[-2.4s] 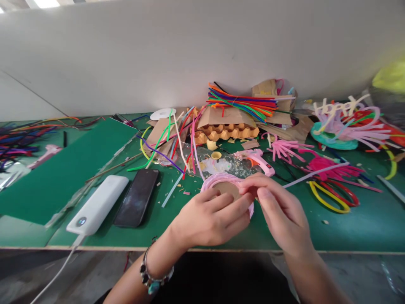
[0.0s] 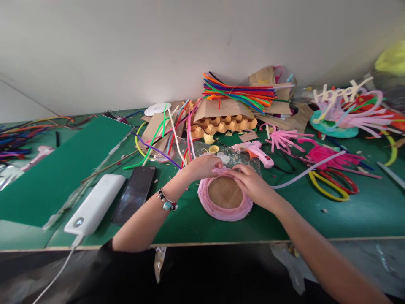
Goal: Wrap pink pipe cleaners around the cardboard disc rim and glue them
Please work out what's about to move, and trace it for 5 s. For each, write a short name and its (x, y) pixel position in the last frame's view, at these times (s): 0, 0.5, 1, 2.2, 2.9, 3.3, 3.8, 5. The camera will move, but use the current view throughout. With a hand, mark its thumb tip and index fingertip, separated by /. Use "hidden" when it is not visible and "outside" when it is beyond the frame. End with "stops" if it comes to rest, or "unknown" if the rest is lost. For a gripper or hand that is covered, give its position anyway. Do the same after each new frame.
long pale pink pipe cleaner: (291, 182) (292, 181) (292, 181) (293, 183) (293, 184) (293, 184) (294, 185) (317, 183)
left hand: (222, 175)/(221, 171) (211, 174)/(212, 175) (215, 175)/(212, 176) (214, 174)/(213, 175) (206, 180)/(206, 180) (206, 180)/(206, 180) (208, 180)/(207, 179) (205, 188)/(211, 184)
right hand: (234, 177)/(222, 175) (235, 178)/(222, 176) (235, 178)/(222, 176) (239, 181)/(222, 176) (240, 180)/(222, 177) (240, 181)/(223, 177) (240, 182)/(223, 179) (248, 175)/(239, 174)

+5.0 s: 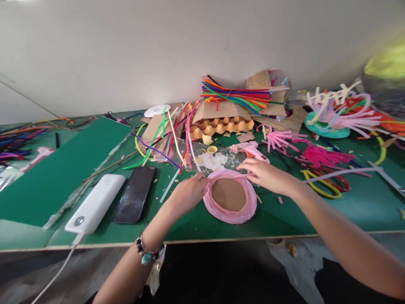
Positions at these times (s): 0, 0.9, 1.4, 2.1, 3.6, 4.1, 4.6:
long pale pink pipe cleaner: (310, 180) (268, 105) (221, 93) (233, 98) (229, 100) (239, 103) (231, 90)
left hand: (204, 187)/(210, 183) (206, 203)/(210, 198) (211, 213)/(214, 207) (212, 187)/(211, 185) unknown
right hand: (245, 174)/(236, 173) (234, 152)/(232, 161) (210, 156)/(211, 162) (224, 159)/(226, 166) (212, 168)/(213, 173) (207, 176)/(210, 180) (221, 160)/(209, 160)

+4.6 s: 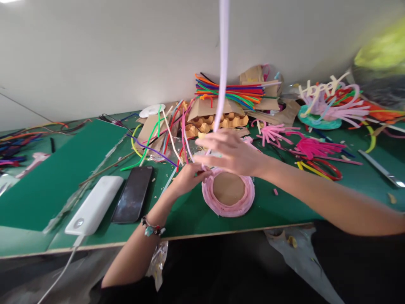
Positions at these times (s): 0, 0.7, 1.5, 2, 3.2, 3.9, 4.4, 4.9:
long pale pink pipe cleaner: (223, 86) (129, 167) (127, 179) (123, 172) (127, 171) (129, 165) stops
pink hot glue gun: (246, 145) (245, 144) (233, 155) (231, 154) (235, 152) (238, 151) (242, 152) (244, 152)
left hand: (210, 173)/(211, 175) (203, 170)/(208, 178) stops
right hand: (216, 155)/(204, 156) (242, 150)/(246, 141) (242, 165)/(236, 154) (242, 162)/(233, 155) (251, 158)/(237, 152) (255, 156)/(241, 151) (251, 161)/(244, 151) (251, 161)/(252, 152)

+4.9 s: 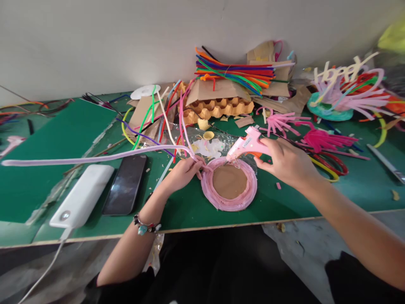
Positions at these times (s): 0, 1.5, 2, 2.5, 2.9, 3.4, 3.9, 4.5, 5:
pink hot glue gun: (250, 143) (256, 143) (258, 143) (258, 144) (258, 144) (260, 146) (263, 149) (260, 145) (255, 143)
right hand: (257, 153)/(258, 143) (269, 152)/(262, 145) (271, 154)/(269, 147) (268, 157)/(265, 143) (273, 153)/(270, 147) (279, 153)/(273, 144) (285, 156)/(275, 147) (282, 152)/(270, 144) (278, 149)/(265, 142)

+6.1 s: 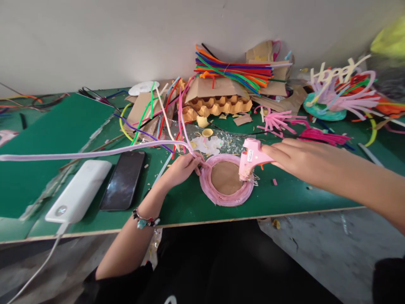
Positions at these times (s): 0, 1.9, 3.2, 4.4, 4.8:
long pale pink pipe cleaner: (110, 152) (206, 65) (280, 148) (287, 162) (292, 152)
pink hot glue gun: (254, 155) (251, 136) stops
left hand: (200, 158)/(202, 164) (212, 158)/(212, 158) (212, 166)/(212, 167) stops
right hand: (285, 157)/(261, 153) (214, 147)/(196, 147) (223, 154)/(226, 156) (229, 153)/(225, 155) (231, 151)/(228, 153)

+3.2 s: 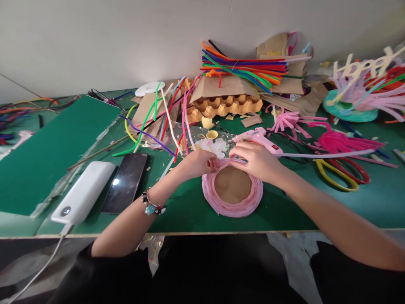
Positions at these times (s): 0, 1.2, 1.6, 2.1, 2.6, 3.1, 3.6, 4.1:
long pale pink pipe cleaner: (294, 155) (303, 172) (308, 161) (289, 160) (284, 159) (289, 159) (287, 159) (291, 161)
right hand: (228, 160)/(231, 161) (235, 158)/(230, 160) (236, 156)/(234, 158) (235, 157)/(235, 160) (236, 155)/(235, 159) (234, 158)/(238, 165) stops

